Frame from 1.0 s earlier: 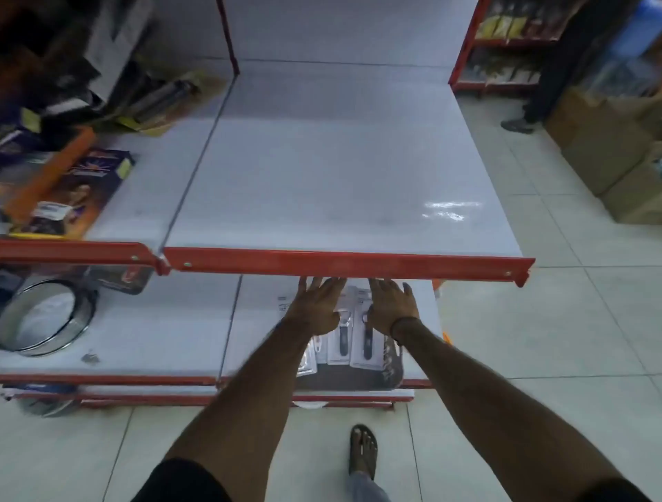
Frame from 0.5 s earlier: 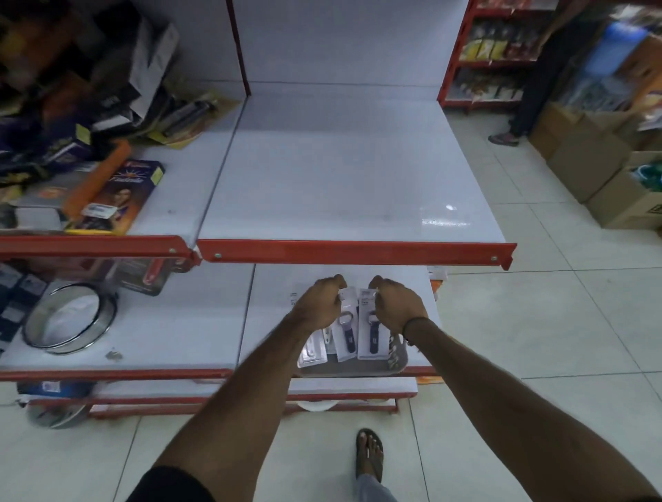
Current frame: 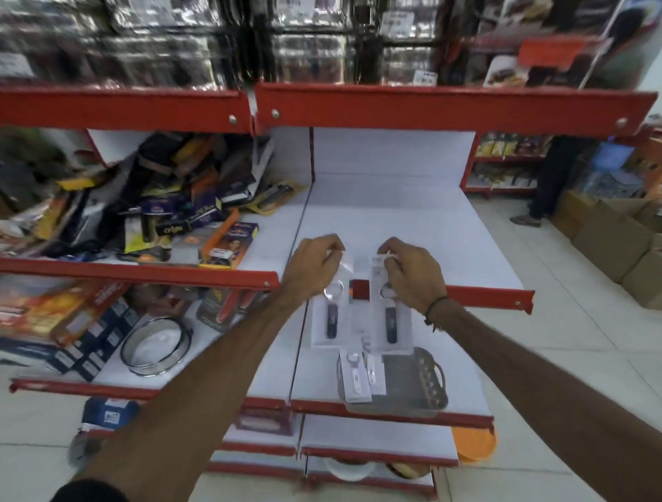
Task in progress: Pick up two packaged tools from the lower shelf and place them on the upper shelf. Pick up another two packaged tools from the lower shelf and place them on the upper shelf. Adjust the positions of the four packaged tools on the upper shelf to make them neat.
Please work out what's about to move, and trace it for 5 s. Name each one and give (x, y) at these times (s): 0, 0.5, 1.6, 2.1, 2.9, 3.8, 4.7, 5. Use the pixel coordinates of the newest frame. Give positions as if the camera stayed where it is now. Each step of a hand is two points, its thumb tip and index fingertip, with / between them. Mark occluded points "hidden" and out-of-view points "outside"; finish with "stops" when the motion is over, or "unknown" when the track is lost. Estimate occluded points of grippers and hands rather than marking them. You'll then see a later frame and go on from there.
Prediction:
packaged dark bottle opener: (332, 306) (331, 247) (336, 259) (336, 259) (336, 259) hidden (337, 259) (337, 259)
packaged dark bottle opener: (390, 308) (373, 246) (368, 262) stops
packaged white bottle opener: (355, 375) (355, 375) (355, 375) (355, 375) (357, 368) (406, 240) (407, 270) (407, 270)
packaged white bottle opener: (371, 364) (371, 364) (371, 364) (371, 364) (377, 362) (451, 240) (441, 271) (441, 271)
left hand: (333, 253)/(341, 256) (327, 207)/(337, 211) (351, 351)/(354, 339) (357, 354)/(353, 328) (348, 346)/(349, 341) (394, 207)/(404, 206) (340, 273)/(343, 245) (342, 272)/(346, 243)
right hand: (391, 259)/(382, 258) (381, 209)/(371, 206) (381, 355)/(385, 350) (372, 352)/(369, 325) (379, 347)/(374, 334) (457, 204)/(441, 204) (374, 277)/(370, 249) (371, 276)/(369, 249)

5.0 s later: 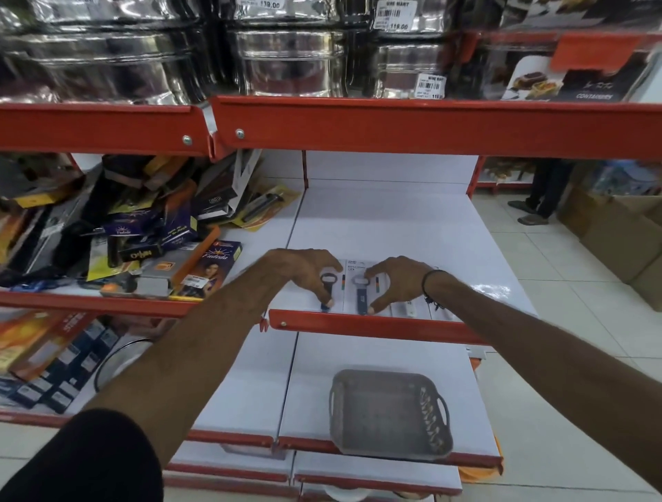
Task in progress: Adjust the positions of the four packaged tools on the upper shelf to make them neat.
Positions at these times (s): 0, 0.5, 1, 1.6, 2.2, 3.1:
packaged white bottle opener: (408, 303) (408, 303) (408, 303) (408, 291) (401, 290) (401, 291)
packaged white bottle opener: (444, 311) (444, 311) (444, 311) (444, 311) (444, 311) (442, 292)
left hand: (333, 303)/(339, 266) (333, 302)/(341, 269) (330, 304)/(342, 271) (368, 305)/(367, 274) (368, 308)/(368, 278) (402, 310)/(397, 276)
right hand: (367, 310)/(365, 274) (361, 307)/(362, 275) (363, 307)/(362, 273) (416, 308)/(406, 272) (410, 307)/(400, 270) (441, 309)/(427, 273)

